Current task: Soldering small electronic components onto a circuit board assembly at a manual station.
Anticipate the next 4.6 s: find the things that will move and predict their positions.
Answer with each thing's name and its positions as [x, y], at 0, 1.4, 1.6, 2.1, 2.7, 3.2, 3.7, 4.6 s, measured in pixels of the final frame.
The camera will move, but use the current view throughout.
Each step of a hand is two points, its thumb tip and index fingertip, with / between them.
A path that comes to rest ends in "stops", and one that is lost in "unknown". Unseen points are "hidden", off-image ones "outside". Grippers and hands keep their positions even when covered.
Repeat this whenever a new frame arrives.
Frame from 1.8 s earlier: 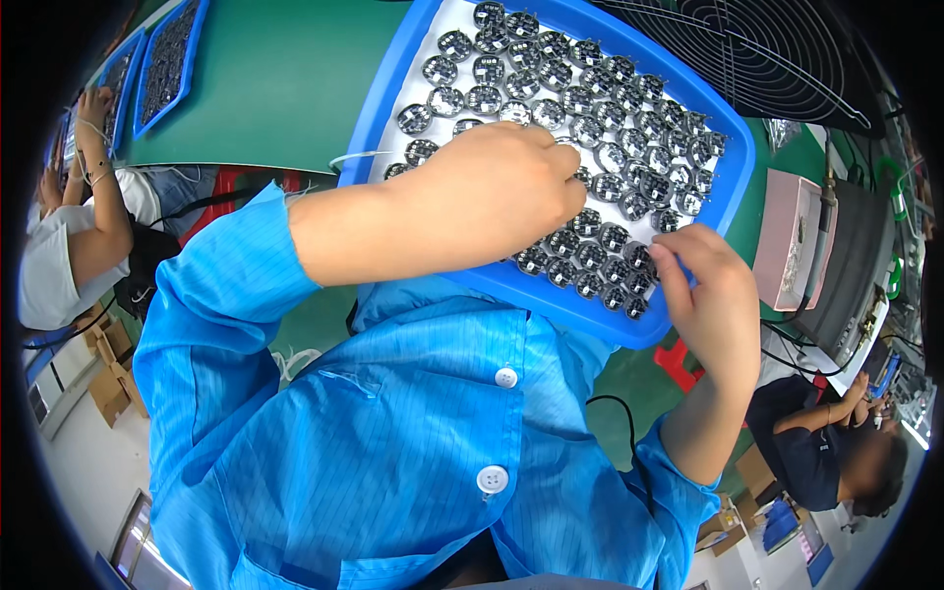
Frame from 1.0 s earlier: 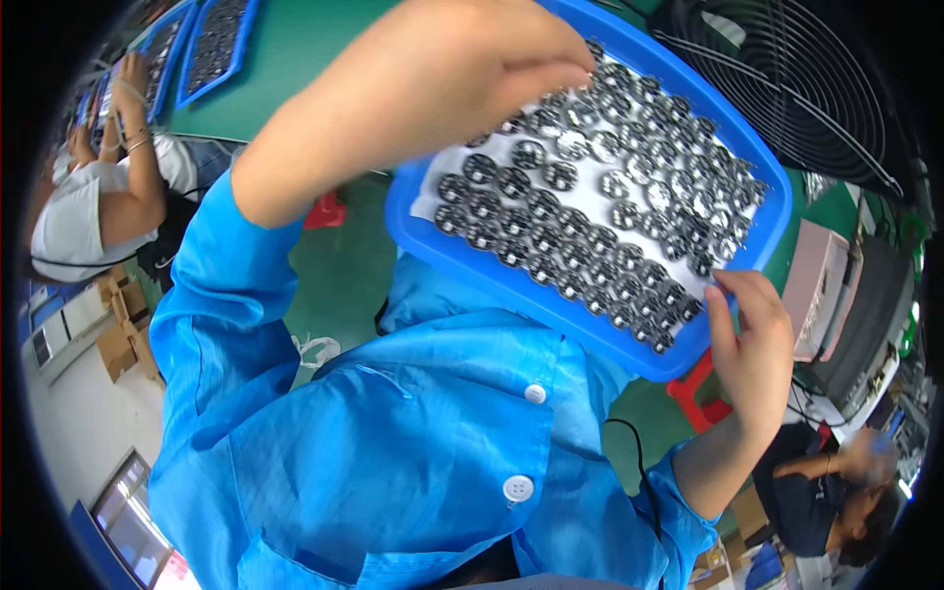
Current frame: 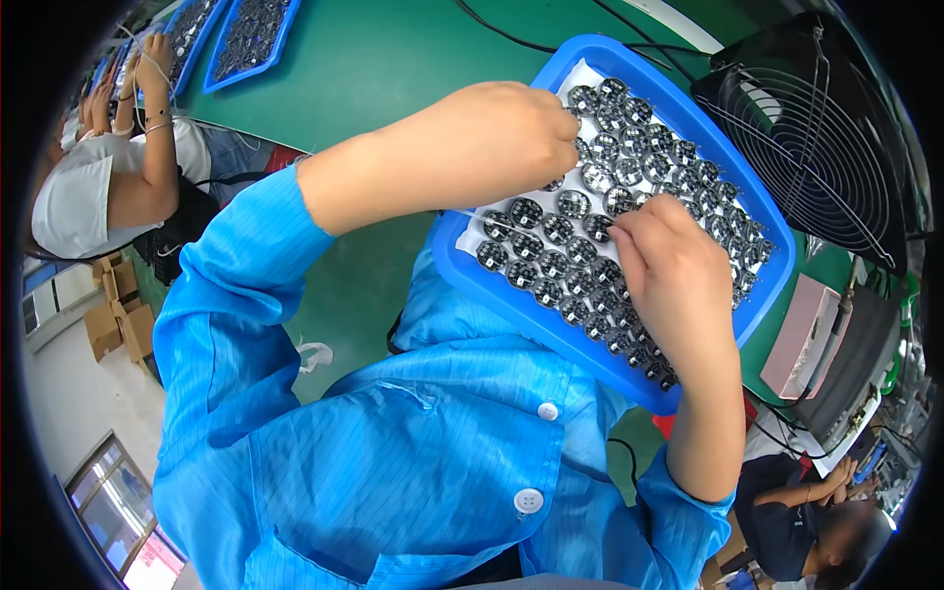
left hand: [538, 171]/[542, 167] [609, 219]/[606, 207] [653, 239]/[652, 228] [683, 284]/[688, 270] [732, 323]/[734, 309] [756, 315]/[761, 310] [763, 315]/[768, 309] [757, 310]/[760, 300]
right hand: [624, 240]/[626, 227] [692, 282]/[699, 271] [688, 282]/[694, 277] [720, 306]/[727, 291] [752, 343]/[768, 324] [767, 336]/[774, 326] [774, 340]/[783, 335] [778, 335]/[783, 333]

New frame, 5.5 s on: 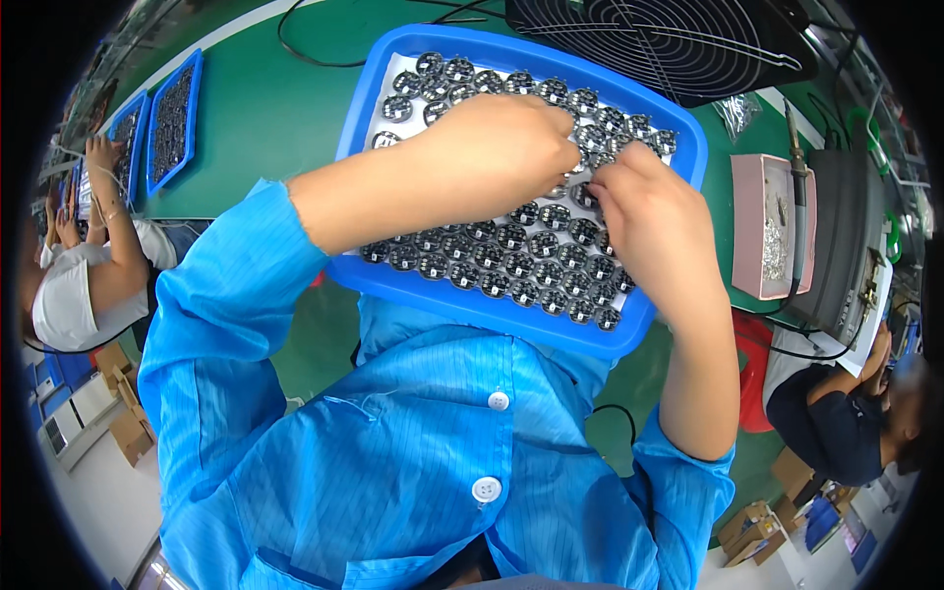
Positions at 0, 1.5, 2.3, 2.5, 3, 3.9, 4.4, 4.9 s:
left hand: [548, 178]/[545, 167] [370, 161]/[367, 149] [330, 124]/[327, 118] [336, 125]/[334, 119] [374, 134]/[371, 123] [486, 141]/[475, 123] [529, 143]/[533, 138] [580, 158]/[575, 145]
right hand: [599, 192]/[605, 189] [405, 163]/[409, 157] [375, 124]/[386, 112] [368, 126]/[377, 116] [412, 131]/[415, 121] [561, 121]/[563, 108] [571, 175]/[571, 156] [677, 156]/[680, 147]

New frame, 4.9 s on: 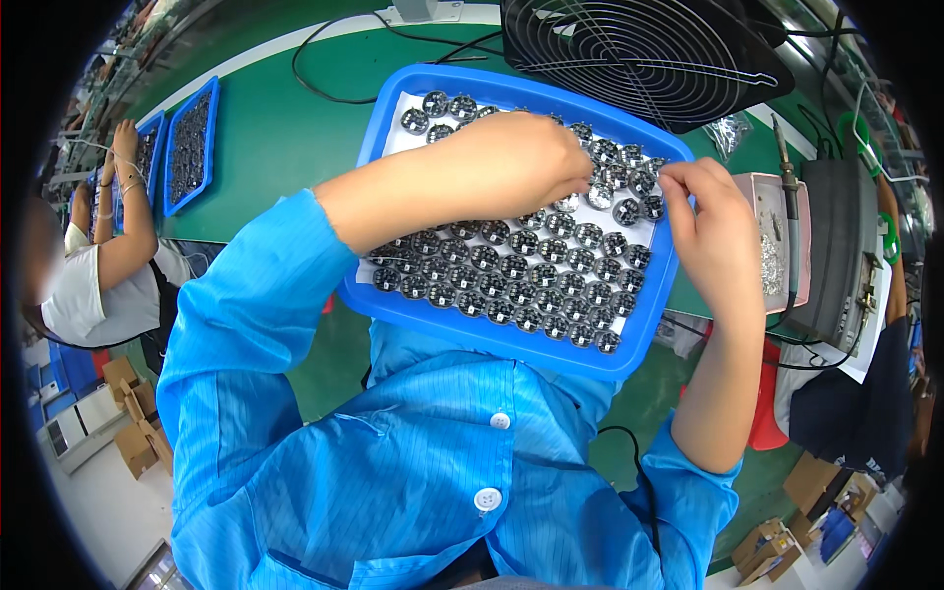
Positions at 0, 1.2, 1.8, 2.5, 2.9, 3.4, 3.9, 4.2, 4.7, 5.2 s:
left hand: [569, 195]/[566, 183] [633, 217]/[628, 205] [649, 187]/[646, 170] [371, 141]/[376, 126] [395, 144]/[397, 129] [428, 134]/[427, 129] [455, 117]/[457, 107] [468, 122]/[471, 109] [518, 154]/[505, 144] [598, 169]/[588, 157]
right hand: [656, 188]/[660, 179] [676, 216]/[679, 205] [680, 199]/[686, 183] [449, 135]/[459, 126] [432, 136]/[440, 125] [462, 166]/[474, 160] [508, 126]/[514, 119] [526, 149]/[530, 133] [603, 129]/[601, 122] [643, 178]/[643, 171]

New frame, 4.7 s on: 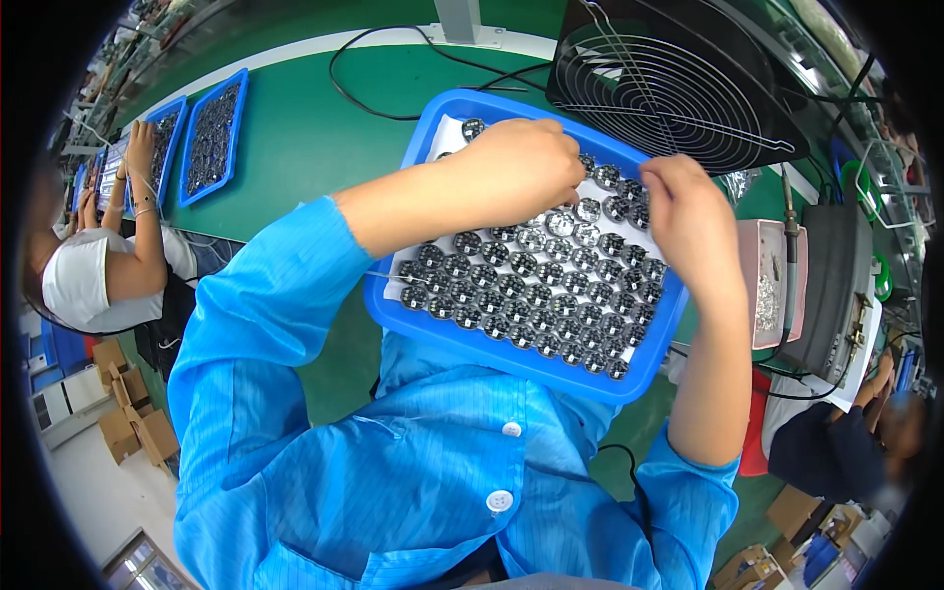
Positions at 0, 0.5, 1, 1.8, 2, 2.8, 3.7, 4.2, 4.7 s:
left hand: [569, 196]/[557, 185] [636, 217]/[628, 205] [670, 237]/[667, 226] [627, 157]/[623, 144] [618, 174]/[616, 163] [535, 155]/[531, 145] [429, 143]/[431, 135] [391, 230]/[390, 217] [416, 260]/[409, 249]
right hand: [647, 183]/[645, 176] [674, 228]/[675, 221] [701, 252]/[704, 244] [686, 198]/[688, 188] [655, 190]/[659, 182] [557, 162]/[563, 155] [553, 192]/[563, 178] [614, 273]/[618, 266] [649, 305]/[652, 299]

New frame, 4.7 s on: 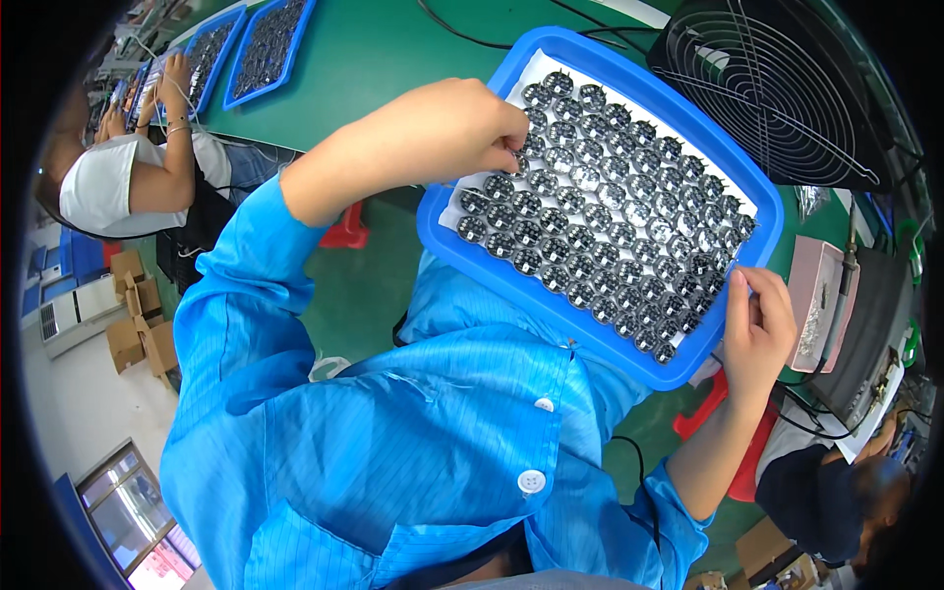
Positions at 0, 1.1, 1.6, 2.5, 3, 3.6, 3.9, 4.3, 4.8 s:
soldering iron: [850, 271] [850, 271] [850, 271] [871, 278] [879, 298] [858, 330] [864, 321] [855, 326] [845, 361]
left hand: [509, 164]/[501, 152] [498, 181]/[492, 170] [598, 63]/[602, 45] [514, 91]/[514, 74] [471, 70]/[469, 99] unknown
right hand: [738, 276]/[740, 271] [748, 294]/[747, 291] [823, 316]/[824, 296] [881, 303]/[876, 279] [881, 321]/[891, 308] [855, 353]/[869, 341] [866, 343]/[879, 333] [860, 346]/[867, 335] [850, 380]/[848, 363]

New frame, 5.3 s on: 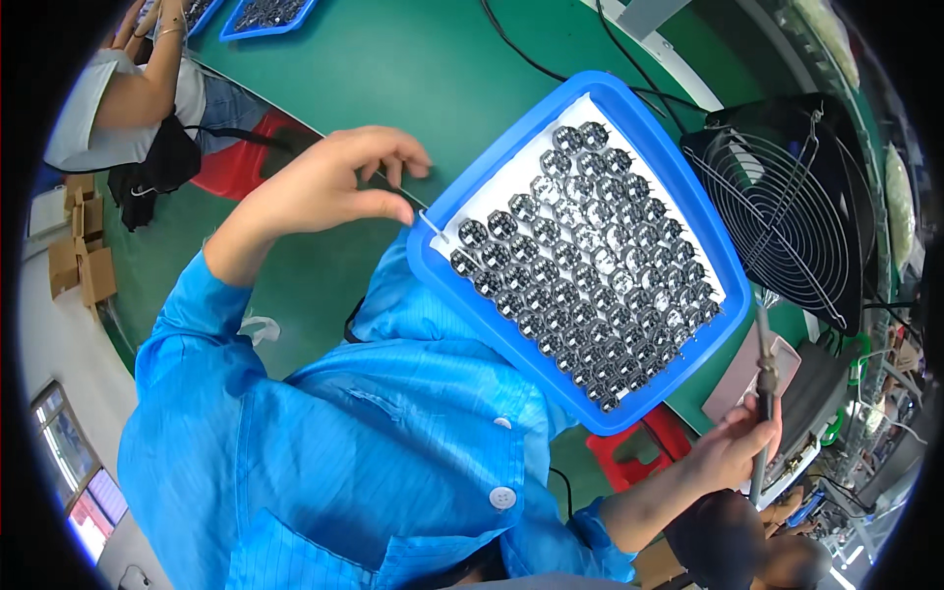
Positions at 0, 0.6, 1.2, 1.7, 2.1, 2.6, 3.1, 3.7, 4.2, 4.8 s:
soldering iron: [767, 386] [703, 203] [634, 143] [625, 136] [628, 138] [633, 142] [633, 145] [631, 141] [602, 137] [599, 139]
solder wire: [429, 223] outside [570, 59] [568, 57] [563, 59] [567, 68] hidden hidden [547, 85] [542, 88]
left hand: [407, 221]/[419, 191] [367, 1]/outside [553, 55]/[570, 48] [569, 54]/[576, 50] [573, 63]/[580, 56] [563, 66]/[570, 58] [547, 73]/[554, 64] [542, 77]/[556, 70] [516, 83]/[535, 76] [516, 97]/[529, 87]
right hand: [772, 429]/[775, 394] [763, 254]/[726, 211] [640, 184]/[658, 172] [629, 178]/[644, 163] [634, 173]/[646, 156] [636, 178]/[649, 164] [637, 181]/[650, 164] [637, 175]/[650, 160] [607, 177]/[623, 167] [602, 177]/[617, 168]

